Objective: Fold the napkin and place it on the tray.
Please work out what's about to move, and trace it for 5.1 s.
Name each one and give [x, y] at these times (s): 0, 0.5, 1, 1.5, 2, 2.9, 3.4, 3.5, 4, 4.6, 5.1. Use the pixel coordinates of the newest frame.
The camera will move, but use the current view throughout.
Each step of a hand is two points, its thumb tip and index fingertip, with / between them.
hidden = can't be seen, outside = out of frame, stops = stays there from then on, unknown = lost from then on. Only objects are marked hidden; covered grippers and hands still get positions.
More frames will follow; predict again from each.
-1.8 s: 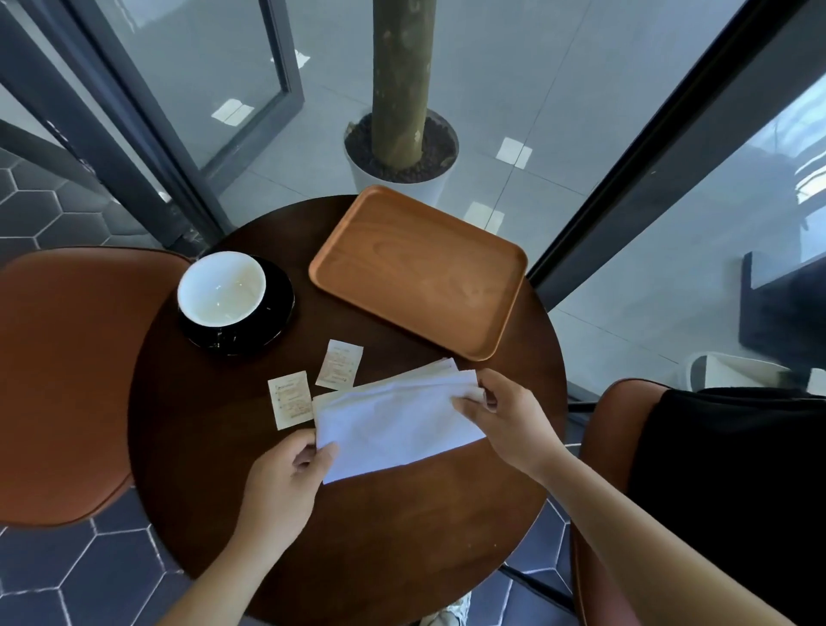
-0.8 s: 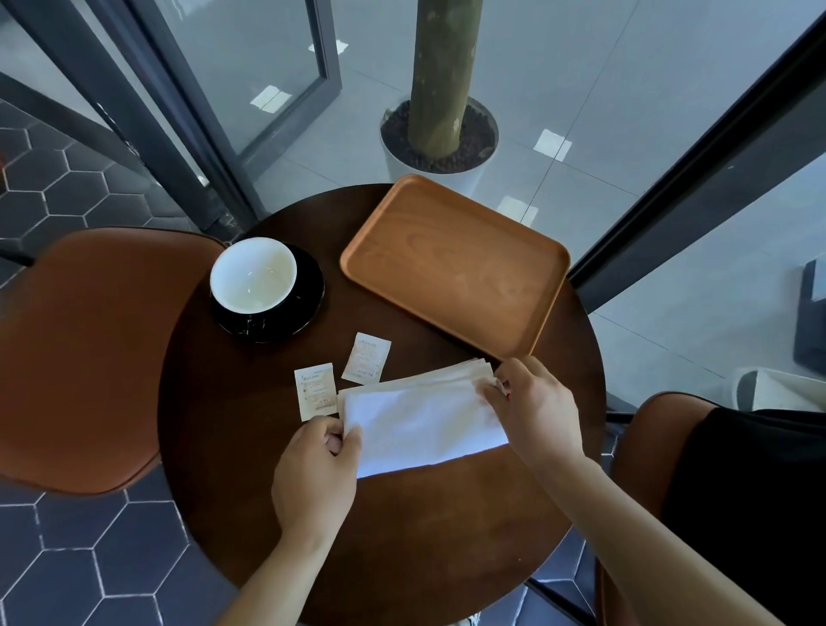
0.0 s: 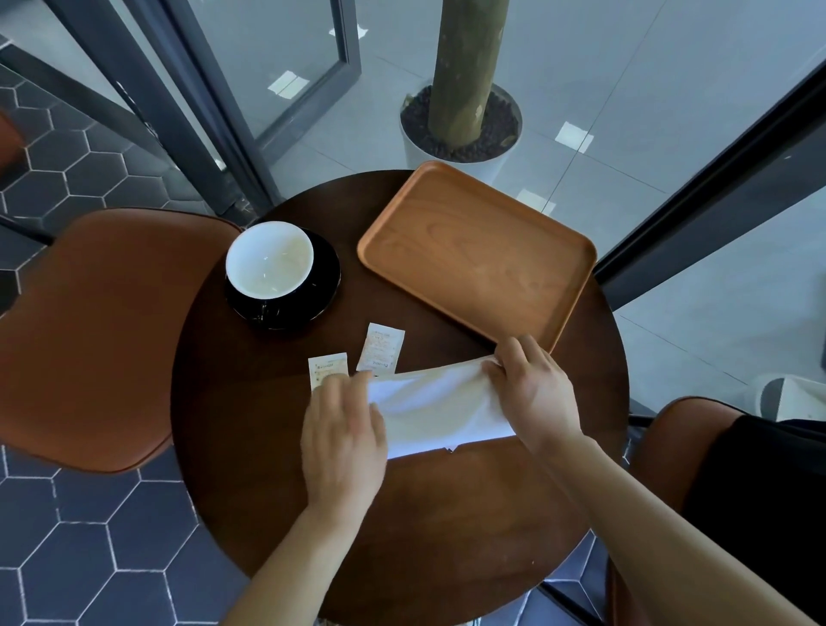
white cloth napkin: [436, 408] [429, 401] [438, 408] [436, 407] [434, 407] [435, 398] [422, 393] [421, 393] [431, 395] [446, 377] [463, 387]
left hand: [369, 409]/[367, 378] [434, 424]/[409, 371] [428, 424]/[406, 370] [390, 428]/[355, 417] [373, 420]/[373, 427] [379, 404]/[373, 379] [369, 399]/[372, 381] [365, 397]/[370, 382] [373, 383]/[366, 362] [419, 384]/[406, 361] [483, 431]/[489, 417]
right hand: [499, 366]/[509, 365] [433, 447]/[442, 379] [448, 454]/[463, 371] [433, 407]/[433, 364] [426, 393]/[418, 358] [512, 401]/[520, 377] [498, 368]/[492, 369] [499, 374]/[497, 373] [488, 381]/[482, 375] [430, 399]/[410, 362] [490, 377]/[488, 369]

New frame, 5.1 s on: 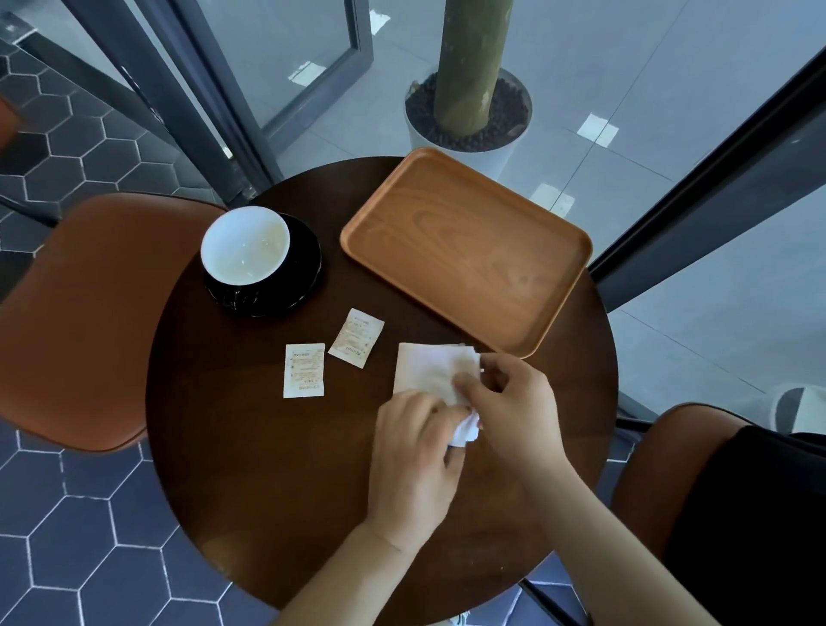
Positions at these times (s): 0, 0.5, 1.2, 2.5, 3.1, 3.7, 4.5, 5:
white cloth napkin: [435, 383] [445, 381] [440, 382] [433, 391] [447, 401] [449, 347] [452, 217] [433, 188]
left hand: [453, 429]/[460, 415] [468, 404]/[448, 349] [472, 408]/[447, 349] [420, 409]/[389, 370] [428, 382]/[425, 374] [425, 353]/[425, 347] [414, 201]/[417, 195] [397, 174]/[400, 183]
right hand: [464, 374]/[463, 365] [476, 370]/[485, 341] [475, 404]/[463, 361] [467, 385]/[437, 325] [467, 386]/[491, 391] [470, 351]/[471, 351] [463, 240]/[463, 248] [447, 208]/[450, 214]

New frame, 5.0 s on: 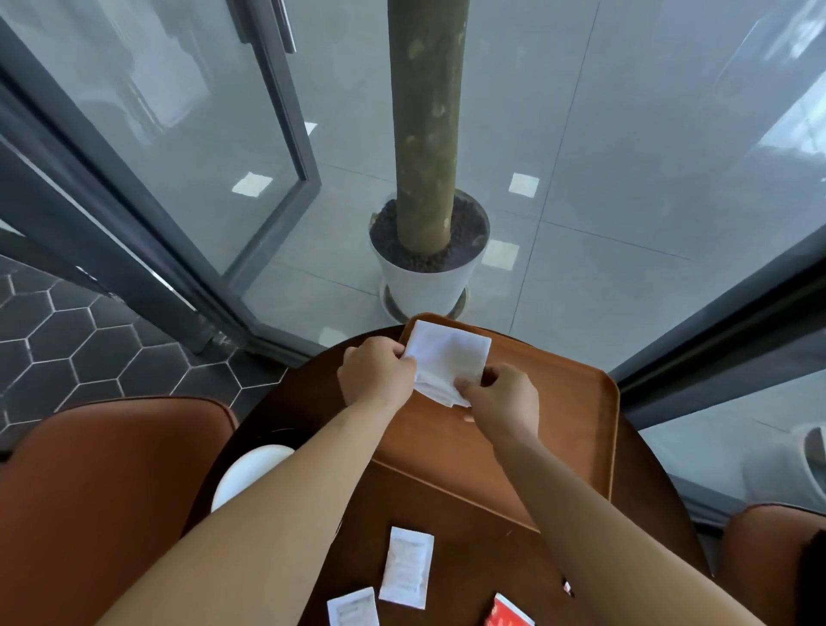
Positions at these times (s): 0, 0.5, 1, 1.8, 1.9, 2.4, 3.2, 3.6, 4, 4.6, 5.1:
white cloth napkin: [445, 363] [443, 362] [440, 379] [447, 378] [448, 378] [444, 377] [445, 381] [443, 381] [427, 387] [420, 391] [406, 392]
wooden tray: [497, 421] [497, 421] [506, 431] [506, 433] [507, 432] [506, 434] [506, 434] [503, 434] [489, 435] [477, 437] [470, 436]
left hand: [405, 356]/[409, 364] [406, 355]/[399, 351] [406, 380]/[397, 377] [452, 399]/[427, 349] [454, 400]/[427, 349] [425, 425]/[434, 397] [444, 408]/[430, 355] [442, 409]/[427, 356] [426, 415]/[408, 363] [417, 414]/[403, 365] [396, 418]/[384, 380]
right hand: [464, 380]/[468, 384] [470, 372]/[479, 372] [468, 387]/[476, 383] [463, 389]/[480, 360] [458, 392]/[484, 349] [462, 427]/[477, 408] [456, 419]/[466, 378] [448, 429]/[461, 378] [431, 438]/[444, 383] [512, 427]/[532, 386] [597, 461]/[583, 425]

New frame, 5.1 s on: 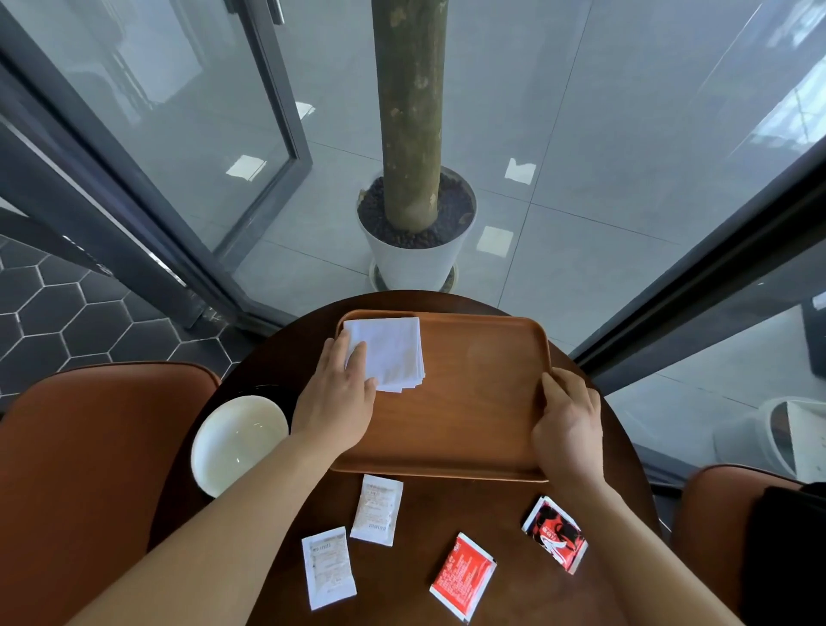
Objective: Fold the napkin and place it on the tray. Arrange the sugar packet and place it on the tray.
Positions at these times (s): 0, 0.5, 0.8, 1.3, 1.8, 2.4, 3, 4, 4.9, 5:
red sugar packet: [555, 534] [555, 534] [555, 534] [555, 534] [555, 534] [500, 565] [486, 565] [530, 561] [526, 604] [525, 605]
red sugar packet: [462, 576] [462, 576] [462, 576] [462, 576] [462, 576] [462, 576] [451, 616] [453, 616] outside outside
white and brown sugar packet: [329, 567] [329, 567] [329, 567] [332, 545] [391, 563] [409, 574] [399, 589] [398, 605] stops
white and brown sugar packet: [377, 510] [377, 510] [377, 510] [377, 510] [432, 559] [448, 567] stops
left hand: [371, 377]/[361, 342] [387, 391]/[376, 350] [407, 432]/[397, 389] [338, 599]/[325, 548] outside/[399, 565] outside/[426, 571] outside/[413, 601] outside outside/[486, 596] outside/[485, 596]
right hand: [559, 417]/[548, 385] [522, 403]/[522, 378] [495, 440]/[489, 405] [433, 561]/[408, 526] outside/[428, 596] [497, 613]/[508, 564] [497, 625]/[508, 569] [552, 592]/[546, 585] [534, 599]/[547, 561] [529, 606]/[543, 565]

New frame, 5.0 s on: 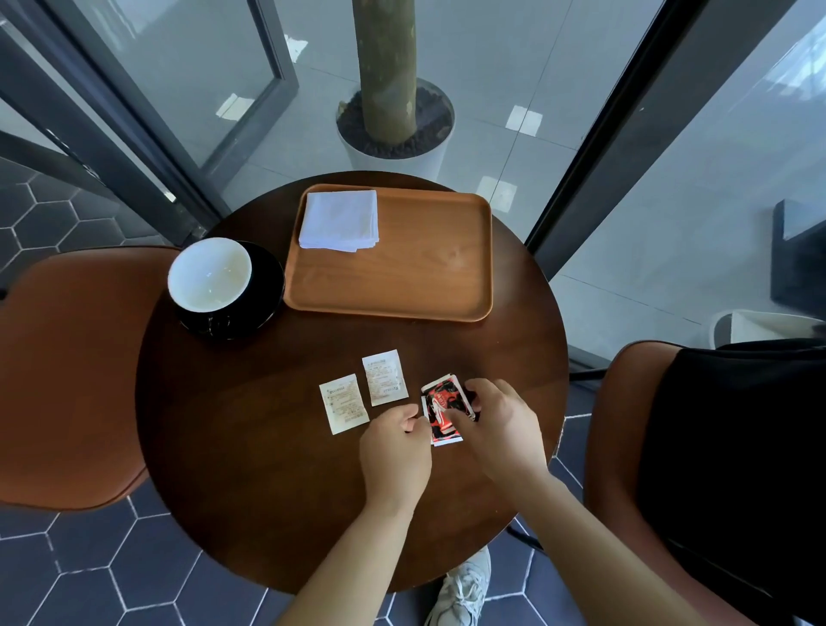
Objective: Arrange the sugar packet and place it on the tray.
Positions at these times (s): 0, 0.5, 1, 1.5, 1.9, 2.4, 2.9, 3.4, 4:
red sugar packet: [447, 407] [448, 415] [448, 410] [430, 380] [393, 342] [355, 275] [349, 283] [341, 285] [313, 284]
red sugar packet: [445, 435] [454, 428] [453, 409] [422, 371] [362, 316] hidden hidden hidden hidden
left hand: [418, 415]/[414, 399] [437, 407]/[422, 395] [441, 404]/[427, 394] [419, 383]/[421, 372] [380, 339]/[383, 339] [340, 266]/[339, 266] [331, 274]/[331, 270] [328, 292]/[330, 283] [324, 335]/[324, 318]
right hand: [450, 406]/[466, 383] [450, 420]/[464, 399] [453, 422]/[460, 408] [445, 376]/[441, 371] [411, 339]/[406, 345] [366, 268]/[367, 276] [362, 280]/[370, 286] [352, 287]/[363, 276] [332, 291]/[335, 280]

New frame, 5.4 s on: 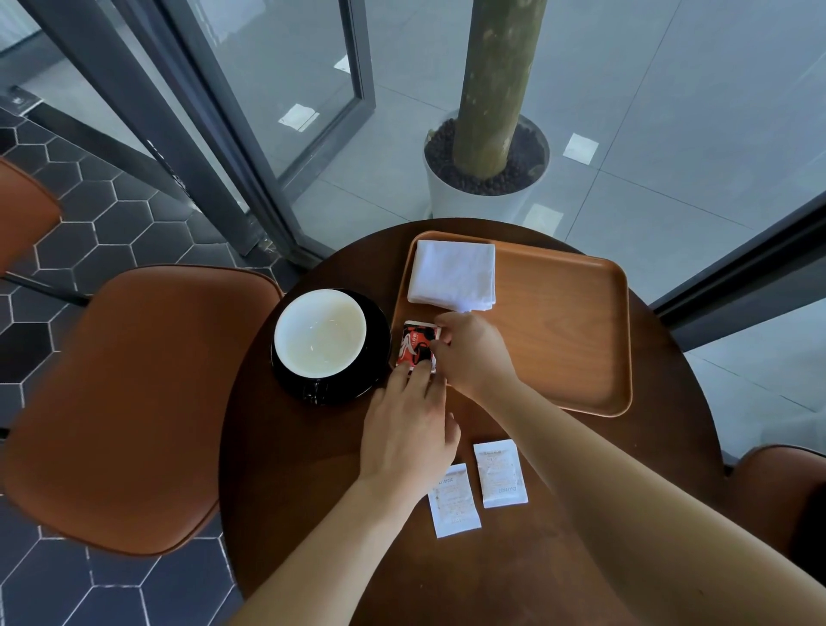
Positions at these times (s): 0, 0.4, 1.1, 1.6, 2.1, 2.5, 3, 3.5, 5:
white and brown sugar packet: [453, 501] [453, 501] [460, 499] [442, 471] [485, 476] [493, 480] [498, 493] [496, 506] [498, 448]
white and brown sugar packet: [501, 472] [501, 472] [498, 472] [518, 488] [557, 489] [554, 481] [540, 472] [501, 490] [496, 441]
left hand: [446, 414]/[437, 380] [445, 413]/[437, 376] [480, 509]/[441, 451] [437, 475]/[439, 456] [486, 486]/[452, 433] [470, 488]/[469, 447] [469, 484]/[471, 460] [452, 481]/[458, 454] [474, 449]/[473, 422]
right hand: [441, 337]/[436, 327] [454, 339]/[445, 320] [492, 486]/[514, 462] [538, 486]/[535, 460] [569, 486]/[567, 462] [570, 470]/[562, 458] [556, 452]/[547, 446] [532, 496]/[537, 465] [518, 433]/[505, 441]

